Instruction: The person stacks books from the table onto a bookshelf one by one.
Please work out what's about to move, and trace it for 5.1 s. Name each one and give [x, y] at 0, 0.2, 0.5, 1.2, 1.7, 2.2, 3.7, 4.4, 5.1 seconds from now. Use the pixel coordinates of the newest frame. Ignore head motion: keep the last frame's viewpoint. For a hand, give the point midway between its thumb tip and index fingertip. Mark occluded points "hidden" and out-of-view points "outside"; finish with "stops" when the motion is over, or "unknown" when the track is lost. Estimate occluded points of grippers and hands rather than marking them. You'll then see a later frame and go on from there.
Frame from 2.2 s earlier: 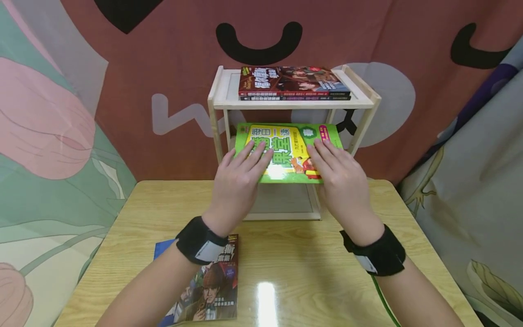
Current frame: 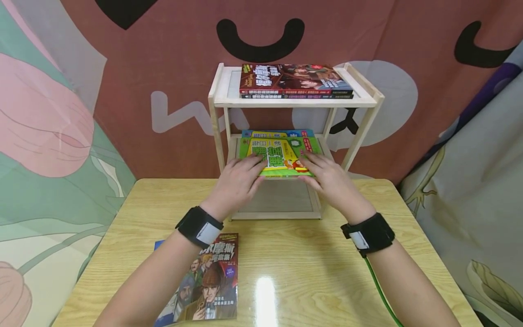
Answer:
green book: [281, 156] [281, 153] [280, 151] [279, 146] stops
left hand: [269, 170] [268, 167] [268, 162] [267, 158] [266, 157] [265, 156] [244, 213] [214, 247] [202, 254]
right hand: [301, 169] [300, 166] [299, 163] [297, 158] [297, 157] [297, 157] [267, 206] [234, 268] [211, 307]

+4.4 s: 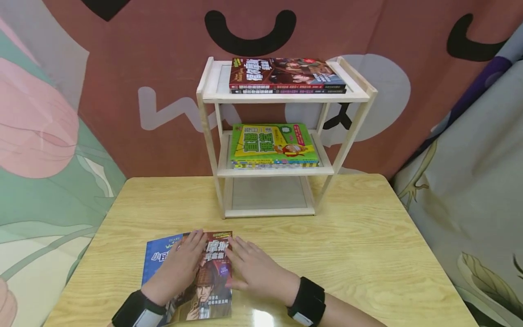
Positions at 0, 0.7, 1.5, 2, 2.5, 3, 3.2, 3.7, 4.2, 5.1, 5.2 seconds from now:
red detective book: [203, 275] [203, 275] [204, 274] [211, 271] [215, 267] [218, 264] [222, 262] [229, 253] [235, 250] [240, 249] [241, 248]
left hand: [207, 247] [195, 254] [195, 254] [194, 260] [198, 256] [202, 255] [206, 253] [212, 253] [214, 250] [222, 254] [226, 254]
right hand: [227, 267] [204, 307] [206, 299] [213, 288] [220, 283] [233, 276] [240, 270] [255, 257] [251, 263] [260, 249] [262, 249]

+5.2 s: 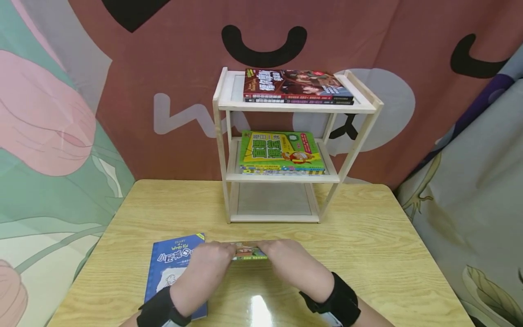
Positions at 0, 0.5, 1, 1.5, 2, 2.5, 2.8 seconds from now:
red detective book: [248, 250] [258, 247] [268, 235] [276, 213] [286, 185] [295, 150] [302, 131]
left hand: [232, 256] [246, 256] [252, 237] [259, 215] [271, 188] [277, 155] [282, 139]
right hand: [267, 252] [274, 249] [286, 237] [308, 217] [322, 193] [329, 156] [332, 141]

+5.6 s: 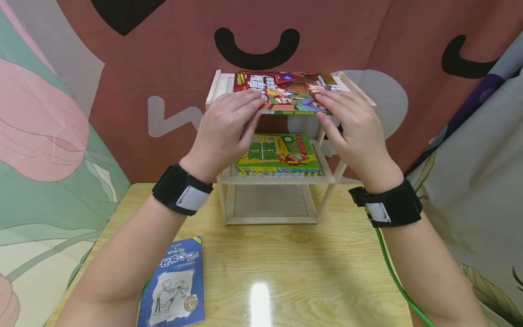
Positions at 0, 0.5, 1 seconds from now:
left hand: [268, 107] [267, 99] [265, 90]
right hand: [319, 106] [315, 97] [313, 90]

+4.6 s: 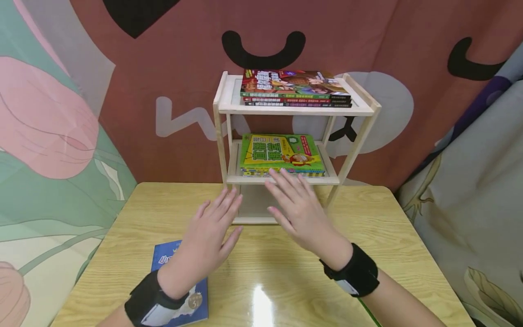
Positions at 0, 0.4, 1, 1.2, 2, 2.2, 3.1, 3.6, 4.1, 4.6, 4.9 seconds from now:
blue Wimpy Kid book: [178, 279] [178, 279] [178, 279] [178, 279] [178, 279] [178, 279] [186, 282] [192, 279] [201, 270] [206, 258] [212, 254]
left hand: [244, 213] [221, 251] [193, 267] [188, 270] [183, 281] [183, 281] [181, 285] [181, 288] [188, 273] [198, 263] [206, 259]
right hand: [269, 195] [231, 247] [196, 288] [192, 301] [183, 315] [183, 313] [191, 318] [208, 302] [222, 283] [235, 260] [240, 253]

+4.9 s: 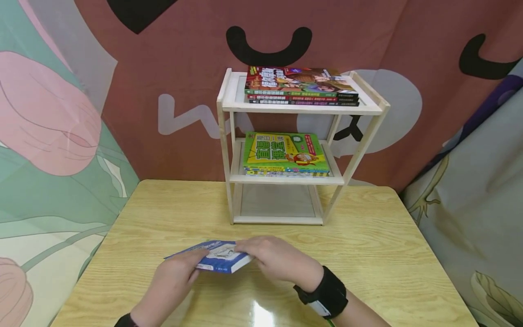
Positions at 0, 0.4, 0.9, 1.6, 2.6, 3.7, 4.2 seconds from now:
blue Wimpy Kid book: [214, 254] [223, 253] [234, 255] [243, 257] [254, 243] [290, 177] [309, 124]
left hand: [208, 259] [220, 257] [231, 261] [239, 264] [241, 245] [272, 185] [290, 141]
right hand: [243, 253] [241, 250] [244, 265] [261, 264] [273, 243] [316, 185] [335, 139]

